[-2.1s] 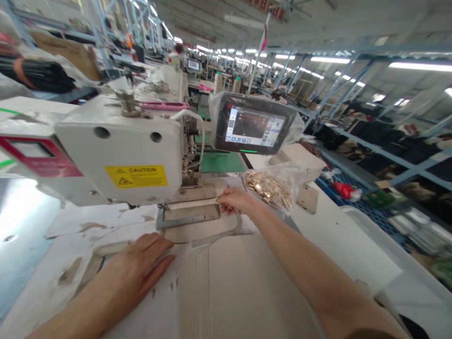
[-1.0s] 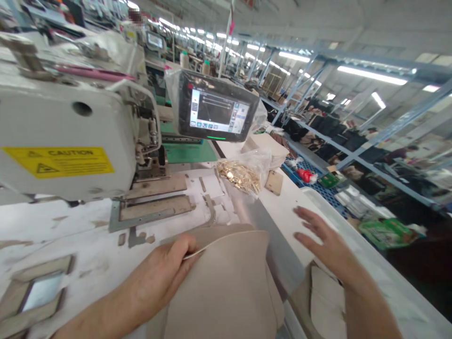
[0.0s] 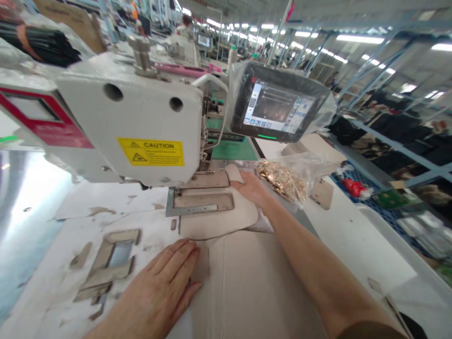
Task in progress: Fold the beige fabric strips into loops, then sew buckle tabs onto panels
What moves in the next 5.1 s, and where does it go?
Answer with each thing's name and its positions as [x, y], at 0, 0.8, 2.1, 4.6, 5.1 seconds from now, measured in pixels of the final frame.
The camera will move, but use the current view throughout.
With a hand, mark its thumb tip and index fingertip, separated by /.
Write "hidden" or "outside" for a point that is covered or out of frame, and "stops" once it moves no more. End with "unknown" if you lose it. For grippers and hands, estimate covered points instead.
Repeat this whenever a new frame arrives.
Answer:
beige rounded panel: [220, 211] [218, 209] [217, 208] [231, 215] [231, 215]
left hand: [199, 283]/[200, 254] [199, 275]/[195, 236] [185, 267]/[195, 263] unknown
right hand: [232, 183]/[230, 183] [246, 222]/[239, 206] [246, 236]/[245, 228] [270, 165]/[270, 169] [246, 184]/[249, 186]

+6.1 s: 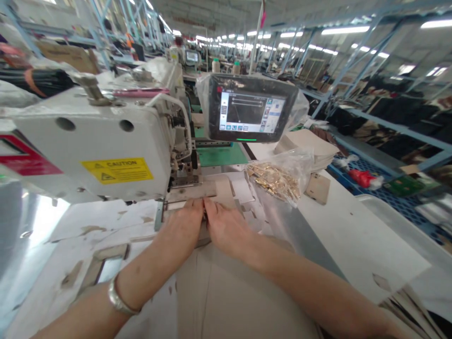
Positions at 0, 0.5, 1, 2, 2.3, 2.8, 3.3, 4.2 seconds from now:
beige rounded panel: [218, 195] [218, 195] [218, 195] [218, 195] [218, 195] [218, 195] [218, 195] [205, 223]
gold metal buckle: [205, 213] [221, 194] [214, 195] [217, 193] [222, 197] [220, 197] stops
beige fabric strip: [202, 211] [211, 198] [206, 200] [210, 198] [211, 198] [211, 199] [201, 202] [195, 203]
left hand: [193, 216]/[203, 211] [204, 216]/[207, 196] [206, 222]/[203, 200] [205, 220]/[204, 200] [205, 220]/[204, 199] [205, 219]/[204, 200] [195, 223]/[192, 205] [179, 225]/[174, 212]
right hand: [211, 217]/[201, 206] [212, 199]/[220, 204] [210, 197]/[218, 200] [215, 195]/[219, 198] [216, 195]/[221, 193] [217, 197]/[221, 196] [217, 200]/[221, 201] [218, 200]/[220, 201]

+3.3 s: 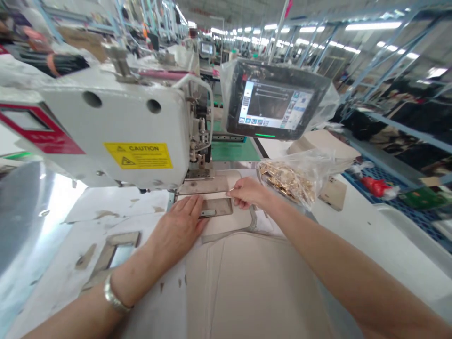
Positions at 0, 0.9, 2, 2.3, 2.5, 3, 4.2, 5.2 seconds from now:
beige rounded panel: [222, 217] [216, 217] [169, 217] [185, 215] [196, 214] [215, 211] [397, 218] outside
beige rounded panel: hidden hidden hidden hidden hidden hidden [275, 303] [252, 304]
stack of beige panels: [251, 287] [251, 287] [251, 287] [251, 287] [251, 287] [251, 287] [251, 287] [260, 314]
gold metal buckle: [230, 194] [230, 195] [190, 192] [206, 192] [215, 191] [231, 189] hidden hidden
beige fabric strip: [212, 196] [206, 196] [164, 195] [183, 193] [192, 192] [206, 192] [381, 220] hidden
left hand: [205, 217]/[202, 198] [189, 218]/[184, 204] [148, 217]/[141, 200] [164, 217]/[158, 199] [169, 221]/[166, 201] [180, 224]/[181, 215] [238, 256]/[238, 243] [212, 253]/[234, 239]
right hand: [228, 195]/[233, 197] [229, 196]/[232, 197] [189, 195]/[189, 198] [206, 194]/[205, 196] [215, 194]/[215, 194] [230, 192]/[232, 192] [435, 236]/[440, 243] [294, 252]/[293, 231]

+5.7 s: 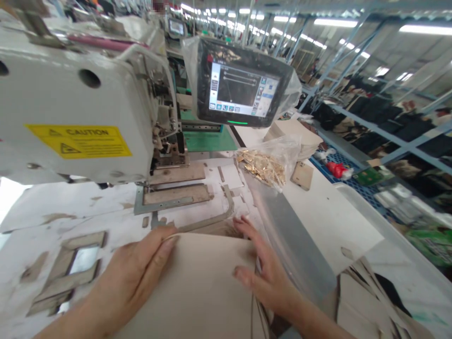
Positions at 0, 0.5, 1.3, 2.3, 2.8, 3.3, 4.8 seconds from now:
beige rounded panel: [201, 287] [250, 218] [195, 201] [193, 201] [192, 198] [189, 198] [188, 202]
stack of beige panels: [208, 297] [187, 279] stops
left hand: [170, 243]/[179, 239] [189, 244]/[197, 232] [175, 266]/[168, 233] [176, 258]/[176, 236] [190, 263]/[187, 236] [184, 259]/[175, 232] outside
right hand: [237, 272]/[239, 227] [266, 197]/[265, 195] [209, 170]/[205, 172] [231, 220]/[223, 217] [223, 227]/[212, 215] [216, 231]/[213, 219] unknown

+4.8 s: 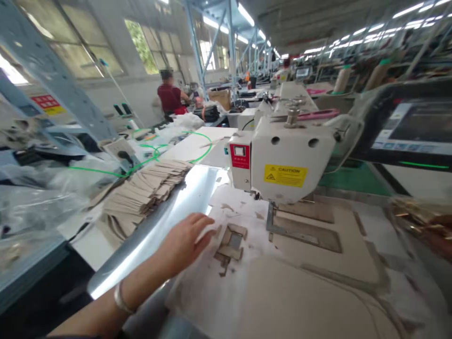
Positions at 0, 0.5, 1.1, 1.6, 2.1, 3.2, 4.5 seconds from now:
gold metal buckle: hidden [363, 233] [340, 241] [334, 240] [353, 224] [349, 218] [342, 223]
beige fabric strip: hidden hidden [309, 236] [324, 239] [327, 224] [320, 213] [328, 223]

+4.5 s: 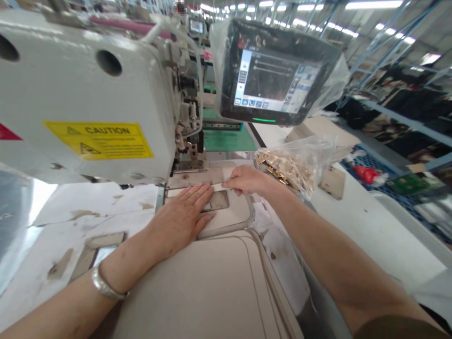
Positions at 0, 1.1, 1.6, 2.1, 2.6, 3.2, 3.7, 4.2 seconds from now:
beige rounded panel: [226, 213] [226, 213] [226, 213] [226, 213] [226, 213] [212, 213] [214, 213] [195, 215]
gold metal buckle: [227, 184] [227, 187] [226, 187] [229, 186] [223, 186] [226, 186] [228, 187] [211, 188]
beige fabric strip: [218, 187] [220, 186] [220, 187] [221, 186] [219, 186] [202, 189] [202, 190] [184, 192]
left hand: [210, 214]/[212, 190] [216, 211]/[215, 186] [216, 209]/[216, 188] [217, 209]/[215, 187] [216, 210]/[218, 189] [178, 216]/[178, 198] [179, 213]/[176, 201] [161, 216]/[152, 205]
right hand: [222, 187]/[232, 188] [224, 185]/[229, 180] [222, 187]/[227, 182] [223, 183]/[226, 183] [223, 187]/[226, 189] [224, 187]/[227, 188] [228, 188]/[228, 191] [211, 192]/[211, 194]

